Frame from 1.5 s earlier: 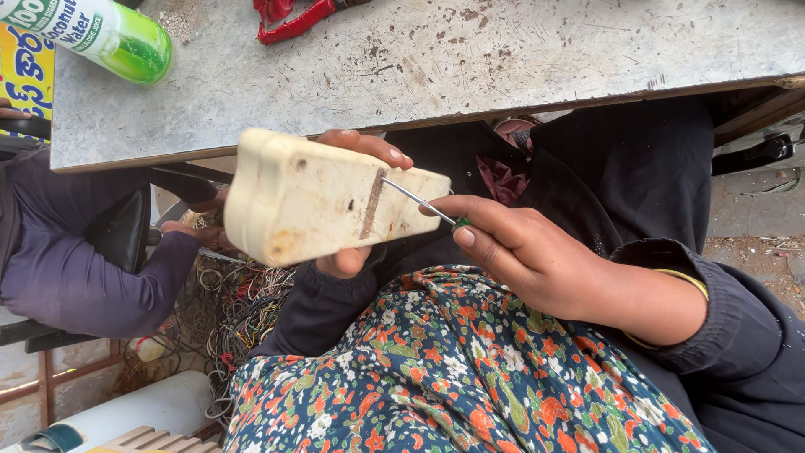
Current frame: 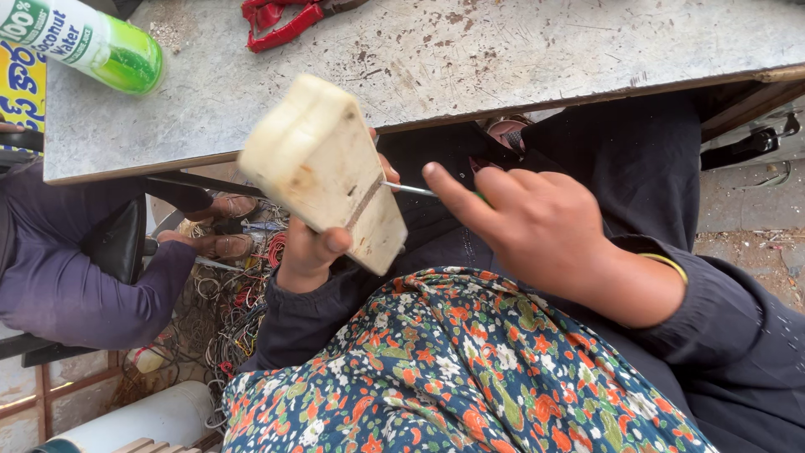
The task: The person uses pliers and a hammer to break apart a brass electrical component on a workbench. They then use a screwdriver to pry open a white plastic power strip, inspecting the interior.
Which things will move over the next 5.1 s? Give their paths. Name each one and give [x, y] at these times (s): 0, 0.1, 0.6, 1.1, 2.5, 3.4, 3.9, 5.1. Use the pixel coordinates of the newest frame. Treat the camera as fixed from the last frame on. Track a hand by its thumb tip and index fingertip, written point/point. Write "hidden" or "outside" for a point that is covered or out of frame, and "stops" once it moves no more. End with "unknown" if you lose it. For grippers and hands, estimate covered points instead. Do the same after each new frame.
cream plastic power strip: [327, 174] [306, 169] [302, 174] [314, 194] [380, 191] [374, 186] [373, 184] [376, 200]
green-handled screwdriver: [459, 198] [457, 199] [439, 220] [451, 238] [499, 204] [508, 174] [513, 170] [454, 228]
left hand: [337, 240]/[356, 132] [300, 229]/[345, 127] [264, 225]/[339, 128] [312, 263]/[363, 138] [426, 248]/[419, 171] [417, 241]/[415, 168] [414, 239]/[412, 158] [342, 238]/[340, 138]
right hand: [472, 213]/[431, 169] [468, 218]/[443, 168] [447, 240]/[430, 212] [466, 258]/[443, 228] [507, 227]/[470, 182] [530, 194]/[506, 148] [529, 197]/[503, 154] [468, 256]/[427, 198]

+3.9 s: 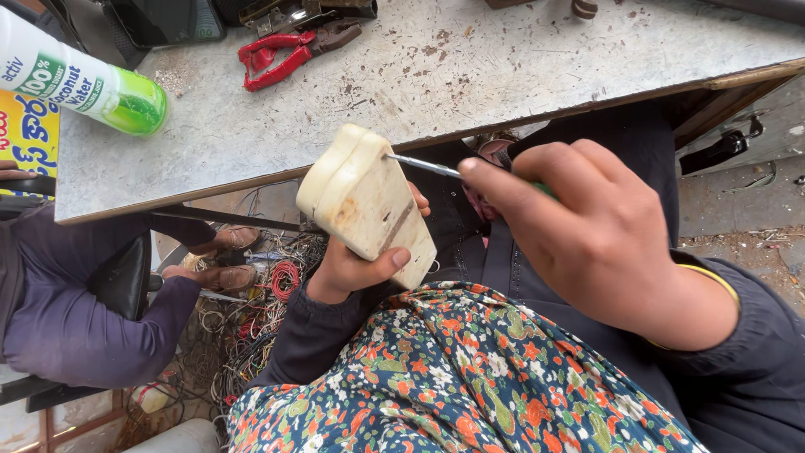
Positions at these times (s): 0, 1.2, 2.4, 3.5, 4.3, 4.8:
cream plastic power strip: [367, 203] [368, 215] [362, 213] [373, 195] [386, 206] [332, 208]
green-handled screwdriver: [484, 180] [441, 237] [451, 219] [464, 207] [474, 197] [462, 209]
left hand: [407, 251]/[402, 177] [339, 250]/[335, 162] [405, 251]/[360, 156] [415, 222]/[387, 142] [426, 222]/[394, 150] [282, 235]/[279, 140]
right hand: [502, 204]/[473, 167] [456, 263]/[416, 212] [466, 258]/[425, 197] [481, 239]/[432, 193] [486, 215]/[466, 190] [478, 233]/[461, 197]

